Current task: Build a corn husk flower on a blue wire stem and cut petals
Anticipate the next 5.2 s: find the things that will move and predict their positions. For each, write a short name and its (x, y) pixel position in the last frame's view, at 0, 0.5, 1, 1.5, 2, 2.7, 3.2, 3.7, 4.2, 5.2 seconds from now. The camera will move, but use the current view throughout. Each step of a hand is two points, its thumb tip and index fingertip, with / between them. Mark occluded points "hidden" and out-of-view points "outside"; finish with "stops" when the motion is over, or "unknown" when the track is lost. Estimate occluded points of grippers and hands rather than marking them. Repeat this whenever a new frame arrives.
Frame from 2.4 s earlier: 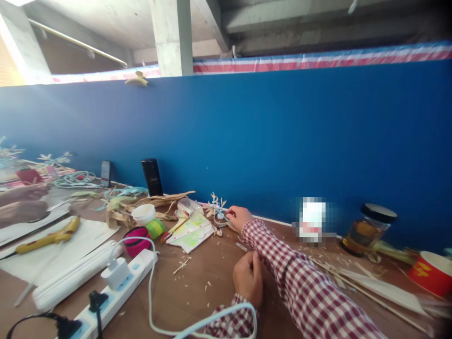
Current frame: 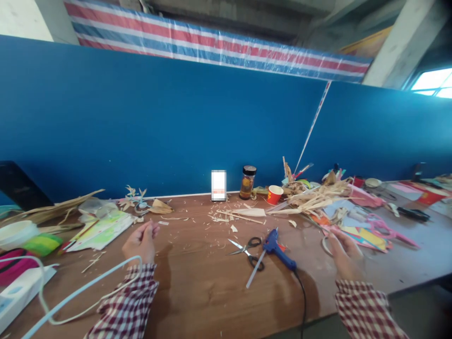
wide pale corn husk: (251, 212) (251, 212) (249, 213) (212, 238) (206, 240) (205, 240) (206, 239) (209, 240) (209, 233) (220, 235)
blue hot glue gun with black cord: (274, 247) (274, 247) (274, 247) (274, 247) (274, 245) (352, 250) (342, 250) stops
left hand: (153, 224)/(153, 219) (222, 232)/(223, 216) (205, 241)/(206, 230) (220, 258)/(226, 243) (212, 252)/(214, 247) (212, 255)/(212, 247) (214, 255)/(214, 246) (215, 256)/(214, 247) (211, 240)/(210, 236) (225, 244)/(226, 240)
right hand: (328, 233)/(328, 230) (268, 221)/(264, 218) (258, 213)/(259, 208) (230, 249)/(228, 249) (281, 261)/(279, 255) (367, 269)/(364, 263) (352, 269)/(352, 259) (364, 275)/(368, 279) outside (298, 284)/(292, 287)

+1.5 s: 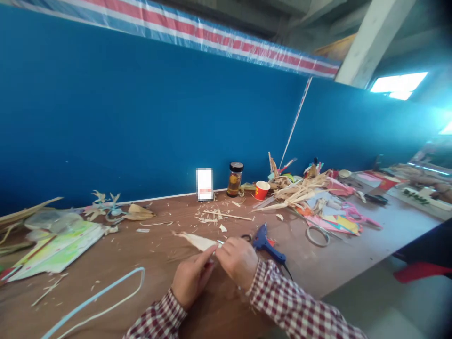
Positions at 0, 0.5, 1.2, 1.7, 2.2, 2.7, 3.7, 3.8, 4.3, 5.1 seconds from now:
wide pale corn husk: (200, 242) (193, 245) (192, 245) (193, 244) (196, 244) (196, 237) (208, 238) (205, 237) (196, 234) (182, 230)
blue hot glue gun with black cord: (264, 242) (264, 242) (333, 237) (323, 238) stops
left hand: (209, 263)/(215, 246) (200, 258)/(202, 251) (200, 260)/(200, 251) (202, 260)/(202, 251) (203, 261)/(203, 251) (199, 245)/(197, 240) (214, 247)/(215, 243) (212, 247)/(212, 241) (203, 247)/(203, 240) (191, 242)/(189, 234)
right hand: (220, 252)/(217, 253) (271, 257)/(269, 251) (346, 254)/(343, 248) (333, 254)/(332, 245) (344, 259)/(347, 262) outside/(288, 338) (288, 277)/(283, 281) (287, 280)/(283, 286) (252, 264)/(249, 263) (239, 219)/(238, 217)

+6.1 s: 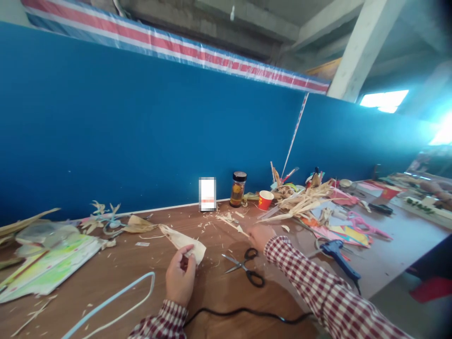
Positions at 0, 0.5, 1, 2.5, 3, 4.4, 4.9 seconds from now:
wide pale corn husk: (184, 242) (185, 242) (188, 243) (192, 251) (193, 253) (193, 251) (190, 250)
short corn husk strip: hidden hidden hidden (199, 261) (196, 265) (201, 249) (202, 249)
left hand: (195, 253)/(192, 246) (197, 253)/(194, 247) (198, 254)/(196, 249) (200, 253)/(200, 256) (193, 250)/(196, 256) (204, 254)/(200, 252) (204, 255)/(201, 253)
right hand: (249, 238)/(249, 238) (247, 227)/(249, 229) (239, 213)/(241, 210) (199, 263)/(203, 269) (197, 268)/(200, 276) (230, 211)/(231, 209) (227, 211)/(229, 208)

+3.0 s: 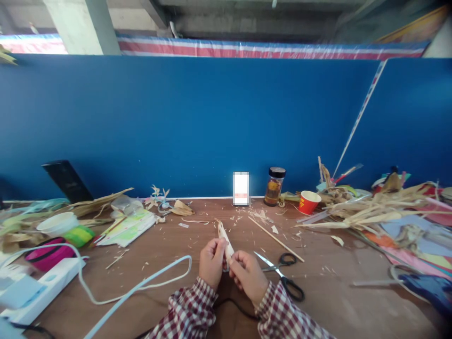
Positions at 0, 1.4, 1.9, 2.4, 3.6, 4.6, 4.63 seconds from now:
short corn husk strip: (227, 254) (232, 240) (233, 239) (234, 239) (240, 245) (241, 248) (241, 248)
small corn husk sliver: hidden hidden (265, 201) (252, 226) (243, 240) hidden hidden
left hand: (224, 239)/(227, 245) (235, 245)/(231, 243) (235, 246)/(232, 244) (236, 246)/(234, 245) (240, 251)/(236, 245) stops
right hand: (228, 257)/(231, 266) (264, 208)/(265, 206) (261, 208)/(263, 204) (248, 225)/(251, 225) (245, 233)/(238, 244) (244, 238)/(242, 243) (244, 238)/(242, 243)

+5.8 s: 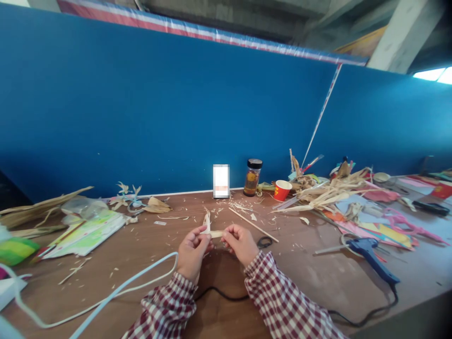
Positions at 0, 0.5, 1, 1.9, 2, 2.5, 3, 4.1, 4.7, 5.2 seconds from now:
short corn husk strip: (216, 234) (216, 231) (216, 233) (218, 242) (220, 246) (222, 252) (222, 253) (213, 239) (213, 233) (223, 233)
left hand: (213, 234)/(207, 228) (215, 236)/(213, 235) (211, 235)/(208, 233) (214, 235)/(213, 238) (218, 238)/(216, 243) (222, 244)/(219, 248) (222, 245)/(220, 250) (211, 233)/(209, 236) (213, 237)/(213, 234) (218, 249)/(226, 243)
right hand: (223, 232)/(224, 236) (223, 230)/(224, 234) (220, 234)/(221, 239) (223, 230)/(220, 233) (222, 232)/(219, 236) (221, 241)/(219, 243) (223, 242)/(221, 245) (227, 232)/(226, 238) (238, 220)/(239, 223) (222, 233)/(224, 241)

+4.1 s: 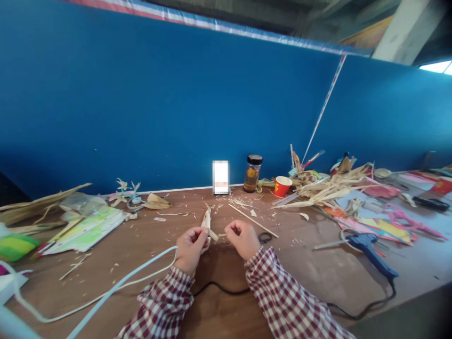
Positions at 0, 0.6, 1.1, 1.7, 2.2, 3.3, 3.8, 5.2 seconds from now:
short corn husk strip: (213, 234) (212, 229) (222, 229) (220, 238) (221, 236) (220, 234) hidden hidden
small corn husk sliver: (223, 234) hidden hidden (213, 239) (213, 235) hidden hidden hidden
left hand: (210, 229)/(209, 232) (212, 233)/(212, 230) (218, 244)/(226, 238) (215, 232)/(214, 232) (216, 235)/(214, 232) (217, 238)/(217, 234) (220, 241)/(224, 239) unknown
right hand: (226, 228)/(226, 234) (238, 216)/(239, 219) (221, 228)/(223, 237) (220, 236)/(220, 239) (223, 237)/(220, 234) (224, 236)/(222, 237) (223, 235)/(221, 238) unknown

